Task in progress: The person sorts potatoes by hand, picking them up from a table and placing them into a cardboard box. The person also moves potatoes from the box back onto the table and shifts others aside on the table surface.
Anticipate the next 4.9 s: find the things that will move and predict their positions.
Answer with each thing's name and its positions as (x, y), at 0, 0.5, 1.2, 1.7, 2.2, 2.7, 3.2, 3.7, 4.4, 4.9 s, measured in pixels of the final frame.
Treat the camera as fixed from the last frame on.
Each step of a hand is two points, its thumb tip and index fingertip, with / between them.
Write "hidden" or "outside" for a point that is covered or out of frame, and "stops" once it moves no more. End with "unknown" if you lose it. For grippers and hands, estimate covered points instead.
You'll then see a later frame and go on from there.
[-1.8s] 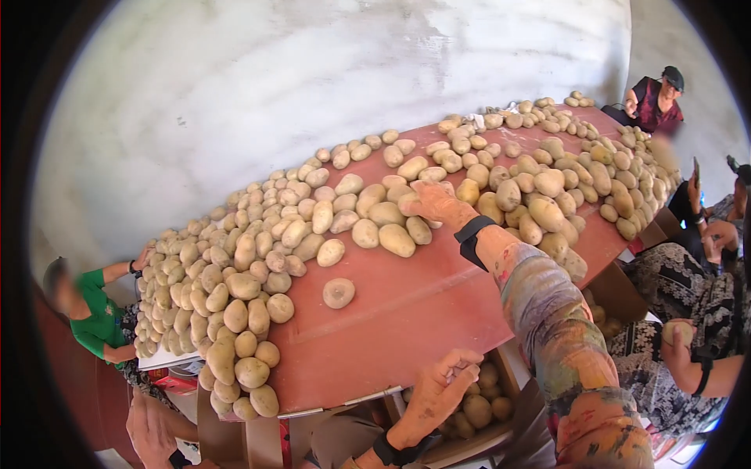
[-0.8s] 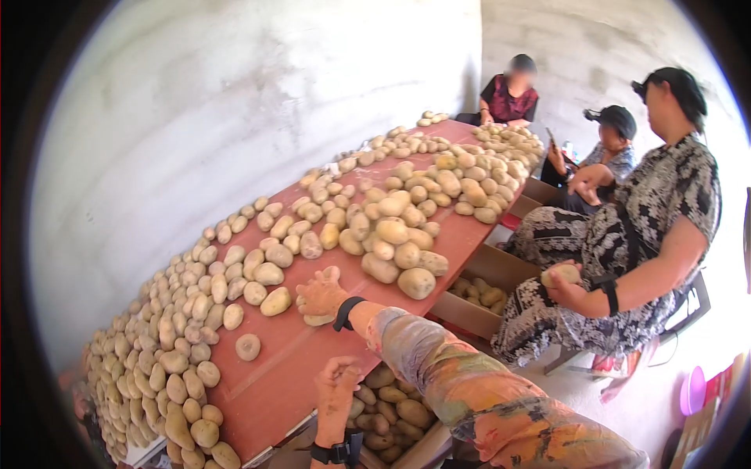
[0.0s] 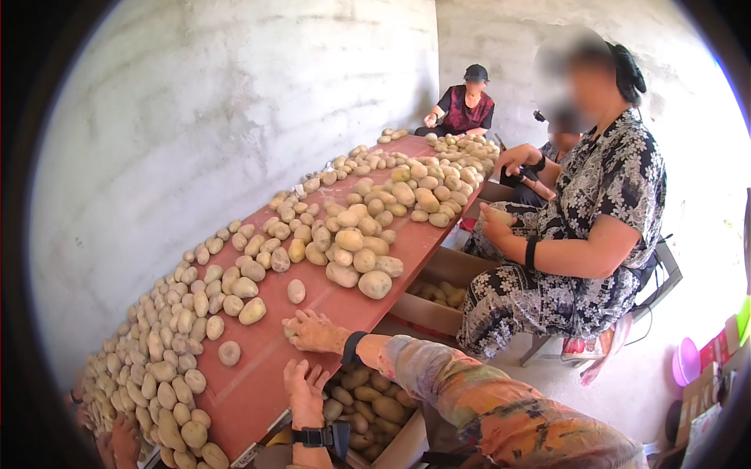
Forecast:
tan oval potato: (298, 340) (302, 343) (315, 355) (320, 349) (322, 355) (348, 407) (356, 397) (380, 417) (368, 382) hidden
left hand: (302, 363)/(294, 360) (296, 365)/(286, 360) (272, 364)/(270, 358) (254, 361)/(253, 353) (247, 359)/(250, 351) (254, 356)/(257, 347) (256, 358)/(258, 350) stops
right hand: (296, 343)/(287, 321) (310, 356)/(287, 321) (328, 360)/(306, 348) (335, 358)/(311, 343) (337, 356)/(314, 349) (364, 401)/(344, 406) (367, 399)/(356, 396) (394, 419)/(393, 417) (376, 388)/(373, 385) (368, 389)/(358, 376)

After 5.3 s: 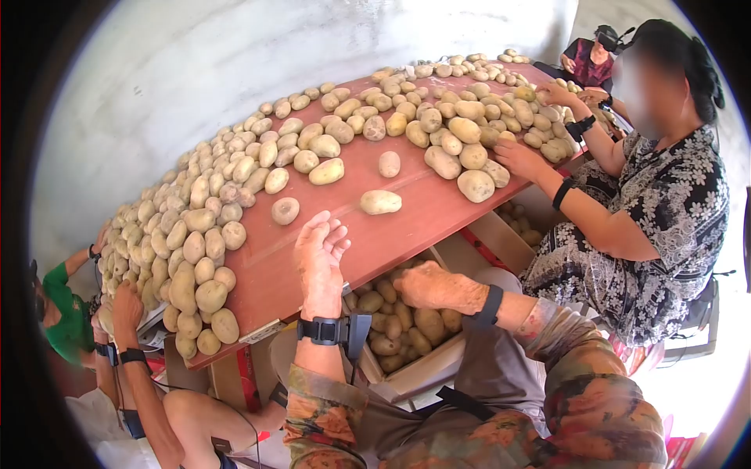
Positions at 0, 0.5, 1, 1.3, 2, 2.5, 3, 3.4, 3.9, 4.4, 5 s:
pale oblong potato: (380, 202) (370, 208) (381, 223) (398, 310) (412, 295) hidden hidden hidden hidden hidden hidden
left hand: (324, 223)/(325, 214) (320, 226)/(323, 216) (317, 221)/(320, 211) (323, 221)/(327, 211) (335, 219)/(338, 211) (331, 222)/(332, 213) (328, 224)/(332, 214) (333, 223)/(336, 214) stops
right hand: (416, 295)/(409, 289) (379, 216)/(363, 201) (387, 238)/(374, 215) (415, 316)/(391, 304) (415, 312)/(413, 309) (415, 312)/(408, 304) (398, 251)/(390, 224) (396, 261)/(385, 227) (394, 234)/(387, 207) (381, 189)/(378, 160) (379, 170)/(374, 164)

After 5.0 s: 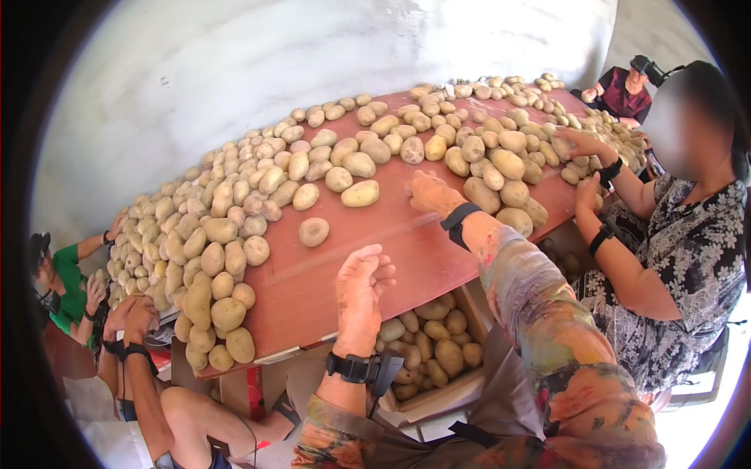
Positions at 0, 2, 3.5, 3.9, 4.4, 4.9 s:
small pinkish oval potato: (414, 188) (420, 313) hidden hidden hidden hidden
long yellowish potato: (360, 193) (360, 193) (350, 201) (357, 206) (367, 212) (377, 218)
pale rounded potato: (339, 179) (339, 179) (339, 179) (337, 179) (337, 181) (346, 201)
right hand: (417, 199)/(411, 191) (425, 314)/(419, 307) (348, 200)/(333, 182) (345, 200)/(331, 179) (344, 193)/(333, 176) (347, 214)/(344, 186)

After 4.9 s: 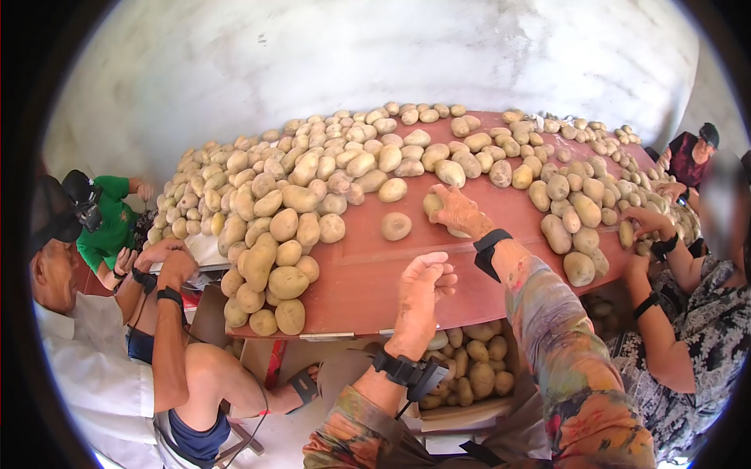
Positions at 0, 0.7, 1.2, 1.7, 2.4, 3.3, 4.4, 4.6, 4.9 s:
long yellowish potato: (459, 230) (471, 244) (482, 279) (483, 350) (460, 398) hidden hidden hidden hidden
pale rounded potato: (433, 205) (443, 231) (443, 231) (443, 231) (443, 231) (443, 231) (458, 267) (467, 292) (461, 343)
right hand: (433, 218)/(435, 191) (461, 252)/(464, 218) (480, 296)/(480, 265) (485, 361)/(484, 334) (467, 409)/(464, 390) (481, 307)/(480, 295) (463, 283)/(451, 264) (475, 307)/(461, 285) (475, 355)/(458, 334)

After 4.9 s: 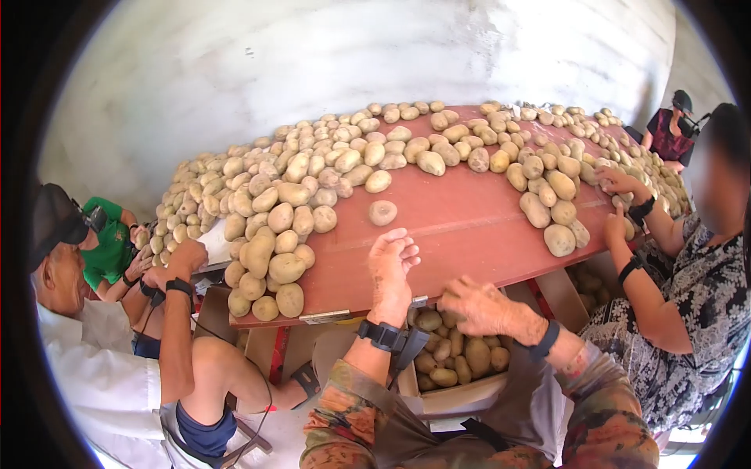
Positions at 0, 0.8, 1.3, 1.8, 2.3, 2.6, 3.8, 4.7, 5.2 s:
round pinkish potato with a dark spot: (383, 212) (383, 212) (383, 212) (379, 209) (391, 234) (421, 272) (450, 327) hidden hidden
left hand: (402, 241)/(403, 232) (374, 238)/(376, 230) (361, 218)/(361, 210) (355, 217)/(354, 208) (355, 216)/(354, 207) (358, 216)/(359, 206) (378, 214)/(379, 206) (386, 215)/(386, 205) (388, 214)/(389, 206)
right hand: (462, 322)/(444, 302) (457, 338)/(451, 333) (461, 268)/(453, 253) (386, 221)/(377, 206) (394, 246)/(393, 224) (422, 282)/(425, 259) (450, 340)/(455, 316) (462, 338)/(459, 325) (459, 307)/(457, 297)

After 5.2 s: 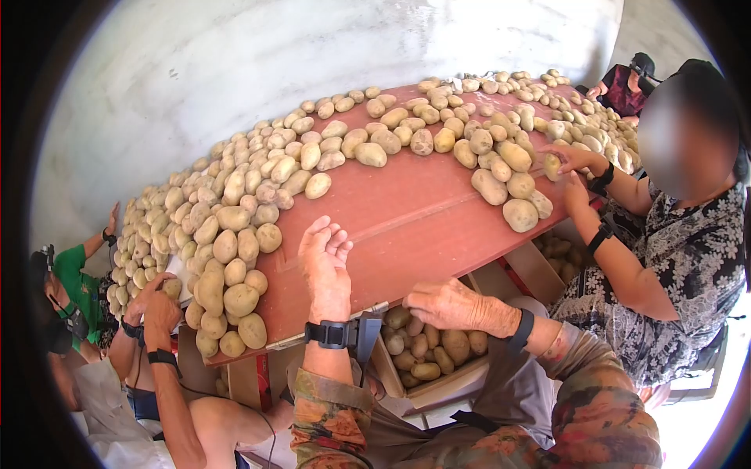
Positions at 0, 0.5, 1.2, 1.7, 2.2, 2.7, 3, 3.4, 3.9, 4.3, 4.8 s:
scabby brown potato: (422, 142) (422, 142) (422, 142) (422, 142) (419, 141) (406, 155) (403, 159) (398, 185) (396, 230) (393, 243) (391, 275)
small golden yellow potato: (444, 141) (444, 141) (444, 141) (439, 146) (435, 152) (430, 158) (424, 167) (422, 189) (421, 199) (419, 209) (417, 224)
right hand: (420, 312)/(415, 303) (428, 245)/(425, 213) (426, 179)/(430, 149) (423, 154)/(430, 131) (417, 147)/(428, 133) (402, 150)/(413, 137) (398, 156)/(408, 144) (394, 185)/(394, 167) (395, 238)/(384, 210) (398, 255)/(378, 221) (398, 297)/(380, 268)

